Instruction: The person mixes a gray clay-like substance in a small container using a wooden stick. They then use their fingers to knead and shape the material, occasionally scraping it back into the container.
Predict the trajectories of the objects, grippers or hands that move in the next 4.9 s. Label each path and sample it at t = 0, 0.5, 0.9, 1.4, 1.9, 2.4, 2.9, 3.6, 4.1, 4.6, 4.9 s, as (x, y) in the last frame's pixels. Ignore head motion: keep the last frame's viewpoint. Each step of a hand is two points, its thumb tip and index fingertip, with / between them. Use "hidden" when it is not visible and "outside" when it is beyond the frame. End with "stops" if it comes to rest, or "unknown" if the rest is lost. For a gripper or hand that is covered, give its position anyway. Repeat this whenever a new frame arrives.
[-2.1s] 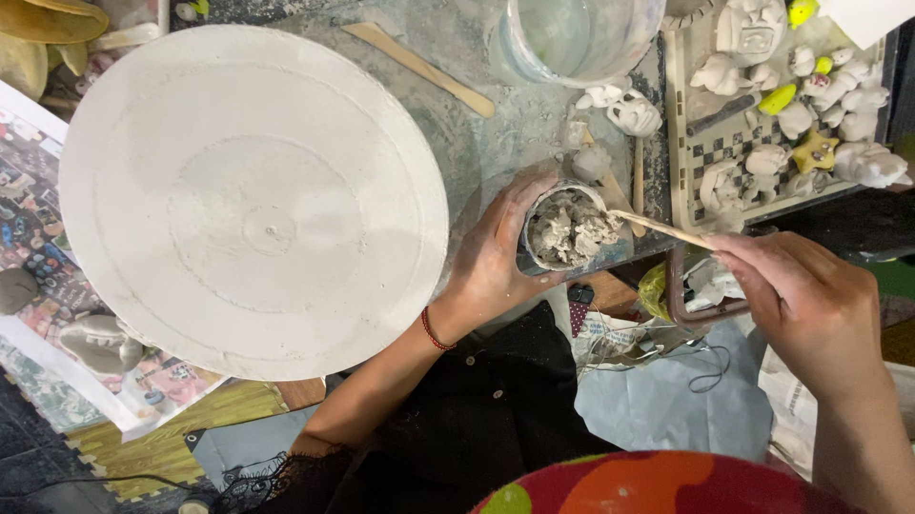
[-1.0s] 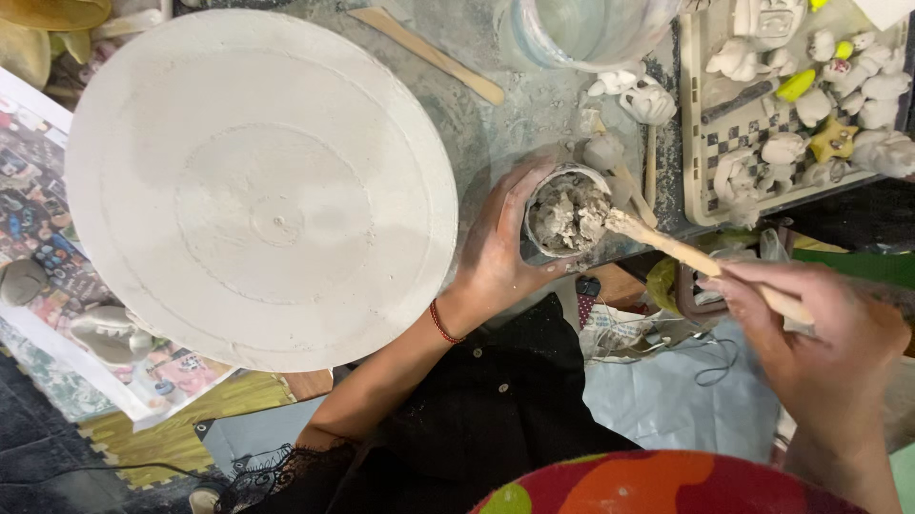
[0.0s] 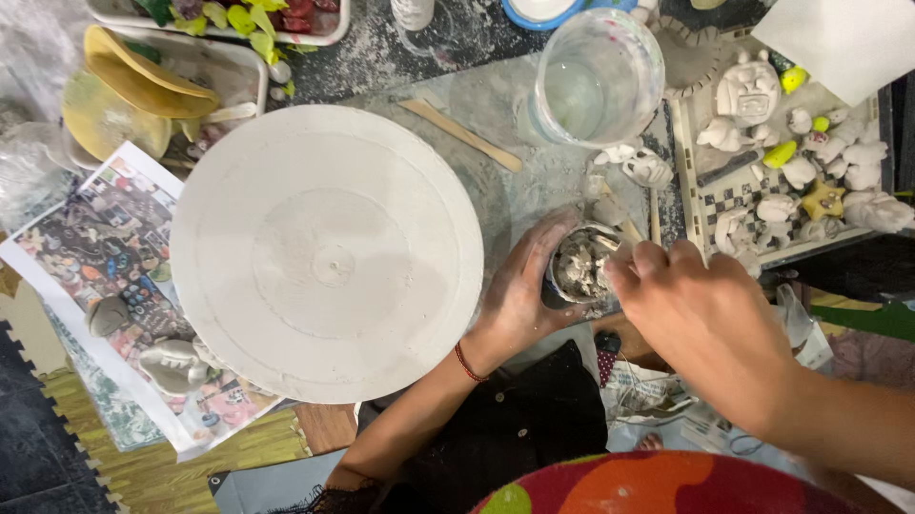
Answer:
clay-smeared wooden mixing stick: (609, 244) (620, 251) (629, 256) (616, 264) (614, 272) (600, 291) (615, 306) (624, 284) (682, 292) (615, 270) (619, 281)
right hand: (674, 277)/(642, 247) (660, 241)/(646, 240) (626, 254)/(622, 256) (645, 239)/(645, 218) (628, 264)/(635, 265) (608, 293)/(625, 306) (630, 299)/(624, 312) (636, 286)/(633, 291) (699, 302)/(699, 313) (618, 277)/(617, 271) (640, 293)/(632, 285)

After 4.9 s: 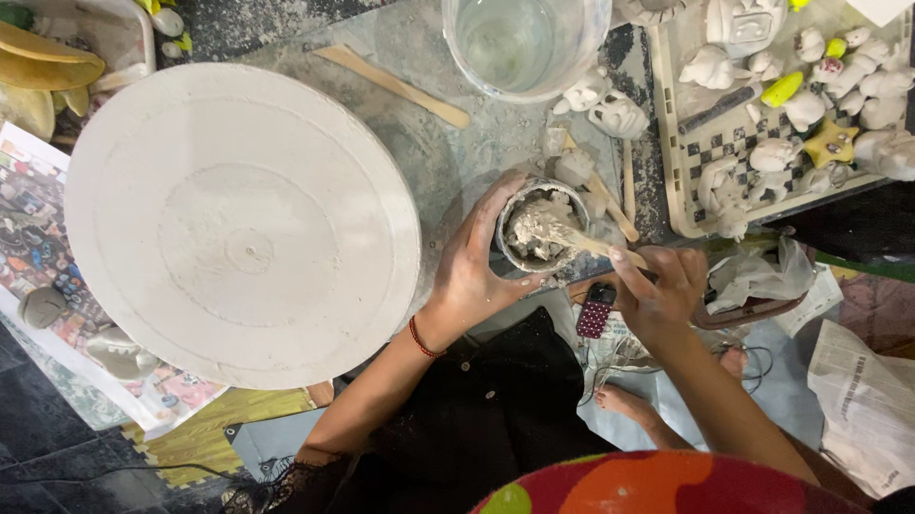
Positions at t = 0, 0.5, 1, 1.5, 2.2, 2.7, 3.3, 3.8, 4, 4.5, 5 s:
clay-smeared wooden mixing stick: (598, 247) (670, 276) (576, 248) (622, 269) (641, 246) (594, 250) (616, 267) (642, 308) (641, 318) (630, 318) (610, 302)
left hand: (546, 274)/(515, 181) (548, 272)/(512, 180) (546, 268)/(512, 182) (547, 268)/(514, 180) (553, 271)/(512, 181) (550, 269)/(510, 180) (550, 266)/(510, 181) (522, 304)/(489, 271) (517, 312)/(515, 288) (530, 305)/(531, 282) (532, 307)/(536, 282)
right hand: (622, 259)/(610, 252) (679, 290)/(676, 280) (597, 253)/(593, 253) (650, 286)/(643, 281) (661, 266)/(662, 255) (605, 259)/(614, 253) (640, 272)/(639, 277) (655, 323)/(659, 307) (650, 332)/(652, 311) (632, 317)/(630, 301) (620, 305)/(615, 293)

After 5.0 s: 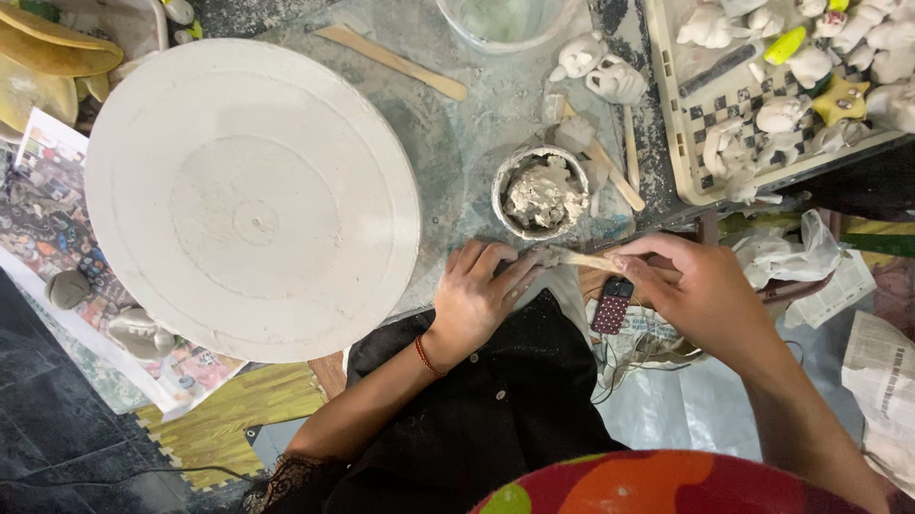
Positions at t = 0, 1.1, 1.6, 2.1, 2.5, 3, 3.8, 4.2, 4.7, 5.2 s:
clay-smeared wooden mixing stick: (609, 264) (573, 214) (644, 234) (641, 243) (612, 222) (571, 185) (578, 191) (578, 191) (578, 191) (581, 182)
small cup of gray clay: (540, 194) (539, 189) (539, 187) (534, 194) (527, 197) (500, 194) (511, 196) stops
small rounded clay lump: hidden hidden hidden hidden (584, 168) (584, 168) (617, 231) (562, 273) (598, 173) (586, 149)
left hand: (534, 279)/(536, 252) (542, 246)/(504, 157) (539, 239)/(502, 152) (536, 244)/(502, 157) (541, 235)/(490, 164) (538, 222)/(461, 174) (554, 279)/(534, 245) (562, 295)/(545, 254) (534, 257)/(479, 195) (537, 234)/(468, 150)
right hand: (620, 267)/(617, 259) (590, 261)/(590, 235) (651, 253)/(668, 247) (672, 268)/(670, 248) (635, 268)/(630, 245) (630, 206)/(632, 174) (600, 251)/(636, 215) (567, 290)/(587, 253) (594, 198)/(626, 154) (582, 206)/(599, 172)

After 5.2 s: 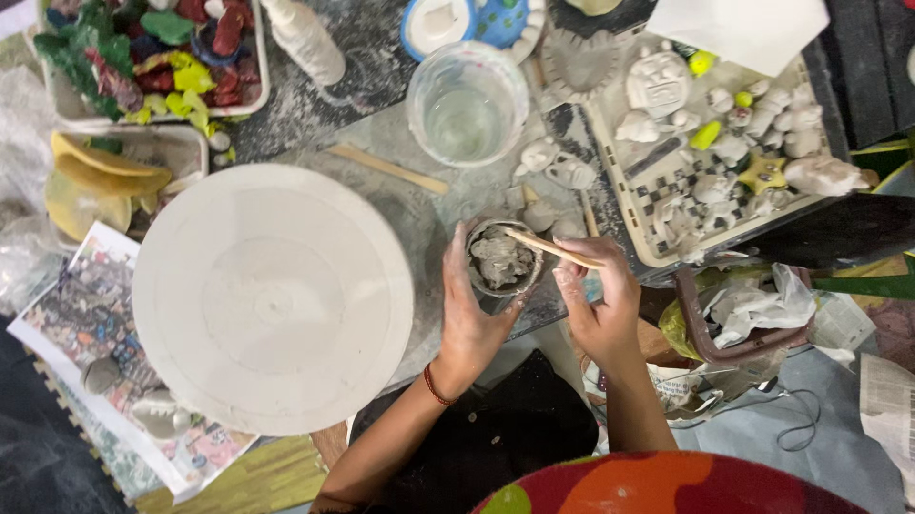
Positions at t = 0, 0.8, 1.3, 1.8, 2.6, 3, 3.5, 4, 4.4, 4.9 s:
clay-smeared wooden mixing stick: (552, 248) hidden hidden (578, 232) stops
left hand: (524, 293)/(457, 229) (664, 284)/(669, 267) (644, 279)/(660, 247) (524, 328)/(527, 317) (497, 290)/(490, 281) (492, 289)/(487, 278) stops
right hand: (556, 268)/(565, 240) (710, 153)/(725, 152) (675, 274)/(694, 262) (545, 329)/(548, 323) (538, 275)/(540, 269) (538, 272)/(545, 262) (538, 263)/(542, 261) (542, 258)/(551, 266) (520, 251)/(542, 261) (532, 258)/(546, 257)

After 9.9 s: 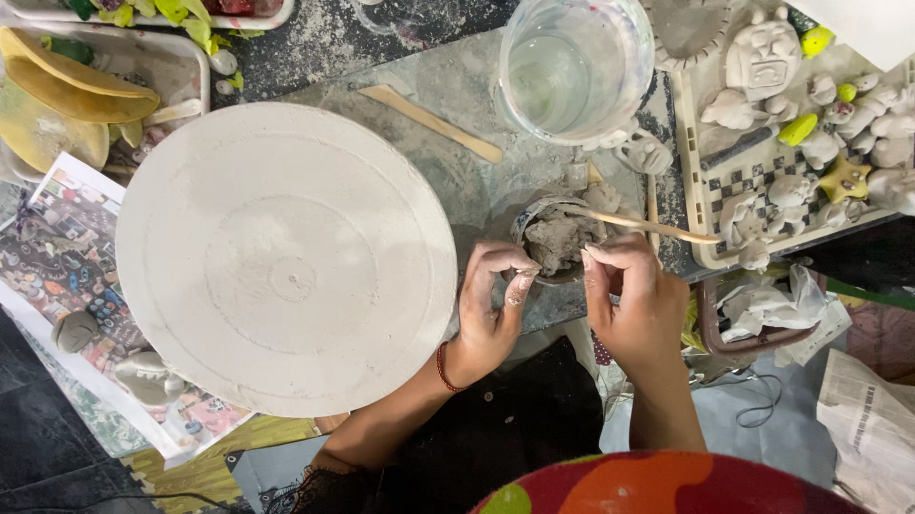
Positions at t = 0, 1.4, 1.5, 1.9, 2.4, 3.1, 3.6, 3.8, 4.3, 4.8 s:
left hand: (528, 273)/(526, 262) (528, 274)/(526, 264) (528, 275)/(526, 265) (528, 275)/(527, 264) (528, 275)/(526, 264) (545, 286)/(540, 280) (571, 293)/(567, 278) (581, 296)/(582, 286) (572, 301)/(580, 297) (566, 276)/(569, 266)
right hand: (583, 256)/(602, 249) (585, 247)/(592, 251) (582, 248)/(590, 252) (575, 241)/(595, 255) (590, 241)/(600, 242) (606, 271)/(604, 269) (589, 295)/(582, 290) (593, 294)/(583, 292) (591, 302)/(587, 296) (595, 276)/(604, 268)

